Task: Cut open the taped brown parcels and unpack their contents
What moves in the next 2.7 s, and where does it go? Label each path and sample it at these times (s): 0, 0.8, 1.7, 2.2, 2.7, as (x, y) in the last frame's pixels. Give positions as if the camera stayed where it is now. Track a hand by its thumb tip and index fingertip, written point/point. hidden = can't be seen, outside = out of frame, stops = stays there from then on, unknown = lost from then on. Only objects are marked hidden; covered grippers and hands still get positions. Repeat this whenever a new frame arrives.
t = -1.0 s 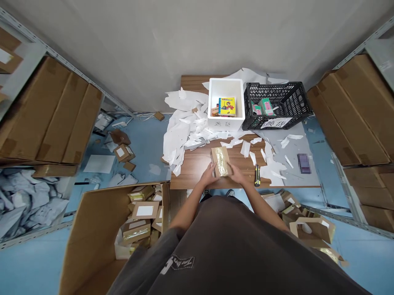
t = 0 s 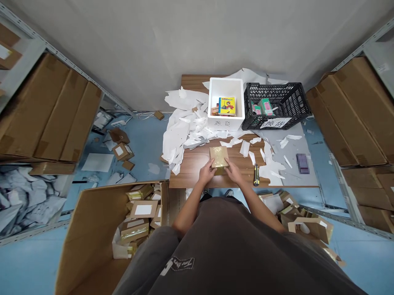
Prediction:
yellow and black utility knife: (256, 175) (256, 175) (257, 168) (218, 155) (215, 157)
left hand: (216, 169)/(213, 158) (217, 178)/(211, 155) (220, 176)/(213, 156) (216, 175)/(214, 155) (216, 174)/(215, 157)
right hand: (226, 167)/(225, 156) (243, 170)/(244, 161) (253, 173)/(256, 168) (219, 160)/(218, 152) (216, 169)/(217, 154)

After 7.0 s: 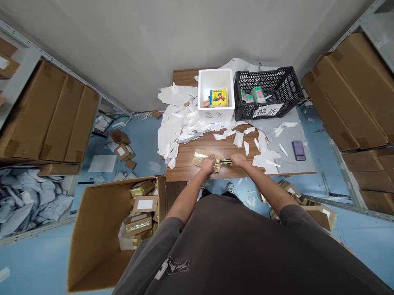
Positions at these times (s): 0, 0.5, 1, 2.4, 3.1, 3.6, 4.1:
left hand: (214, 174)/(216, 165) (214, 174)/(216, 165) (214, 173)/(215, 166) (214, 164)/(212, 153) (212, 161)/(207, 153) (207, 170)/(211, 163) (212, 174)/(214, 165)

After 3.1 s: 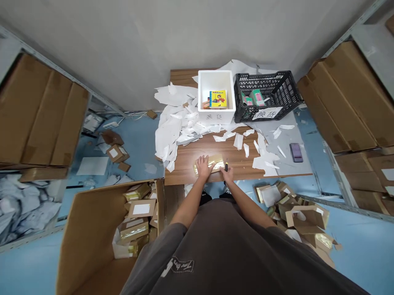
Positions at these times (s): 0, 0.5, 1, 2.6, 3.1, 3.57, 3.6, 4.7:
yellow and black utility knife: (226, 168) (226, 157) (226, 162) hidden (222, 171) (239, 168) (241, 168) (224, 168)
left hand: (212, 163)/(207, 156) (208, 173)/(212, 166) (213, 177)/(215, 167) (211, 168)/(210, 154) (212, 167)/(209, 156) (212, 167)/(209, 156) (212, 167)/(209, 156) (208, 167)/(205, 162)
right hand: (220, 166)/(225, 167) (219, 156)/(225, 155) (218, 162)/(225, 161) unknown

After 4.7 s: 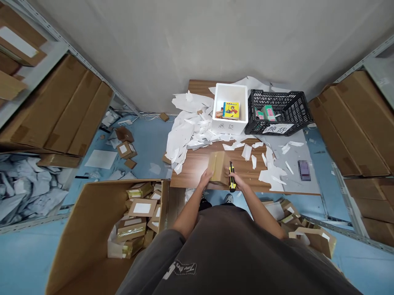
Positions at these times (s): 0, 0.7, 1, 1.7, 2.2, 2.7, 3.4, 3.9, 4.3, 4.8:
small taped brown parcel: (219, 169) (216, 164) (212, 161) (214, 161) (214, 160) (216, 161) (215, 162) (212, 165) stops
yellow and black utility knife: (232, 176) (232, 174) (225, 174) (212, 152) hidden hidden (232, 166) (229, 163) (230, 172) (231, 174)
left hand: (216, 173)/(212, 168) (215, 172)/(214, 169) (208, 167)/(204, 162) (214, 171)/(209, 154) (215, 170)/(210, 153) (216, 170)/(210, 154) (215, 173)/(207, 158) (218, 177)/(220, 169) stops
right hand: (227, 175)/(224, 171) (228, 174)/(224, 165) (220, 172)/(218, 164) (212, 155)/(214, 154) (207, 162)/(211, 155) unknown

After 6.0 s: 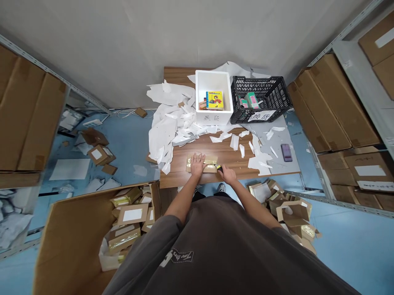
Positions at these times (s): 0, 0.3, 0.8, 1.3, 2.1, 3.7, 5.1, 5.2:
yellow and black utility knife: (219, 168) (237, 165) (220, 164) (218, 162) (222, 161) hidden (217, 170) (214, 162)
left hand: (208, 167)/(205, 155) (208, 166)/(205, 155) (204, 166)/(200, 156) (198, 171)/(202, 167) (209, 177)/(209, 167) (209, 173)/(209, 161) (202, 167)/(197, 159) (198, 169)/(193, 161)
right hand: (219, 171)/(220, 168) (234, 166)/(237, 165) (213, 164)/(219, 162) (211, 161)/(217, 158) (214, 160)/(216, 161) unknown

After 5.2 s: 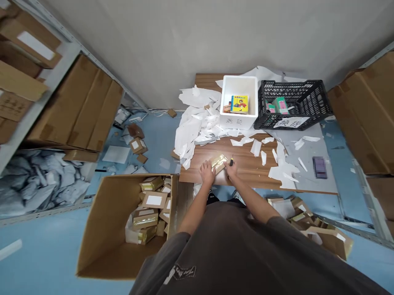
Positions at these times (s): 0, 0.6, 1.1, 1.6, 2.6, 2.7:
small taped brown parcel: (218, 165) (211, 162) stops
yellow and black utility knife: (231, 164) (255, 175) (264, 175) stops
left hand: (214, 168)/(211, 160) (210, 168)/(204, 161) (211, 168)/(205, 162) (198, 168)/(194, 161) (207, 178)/(206, 178) (207, 178)/(206, 178)
right hand: (224, 162)/(229, 162) (254, 168)/(253, 171) (245, 170)/(248, 167) (215, 167)/(219, 159) (213, 166)/(211, 166) (212, 165)/(209, 164)

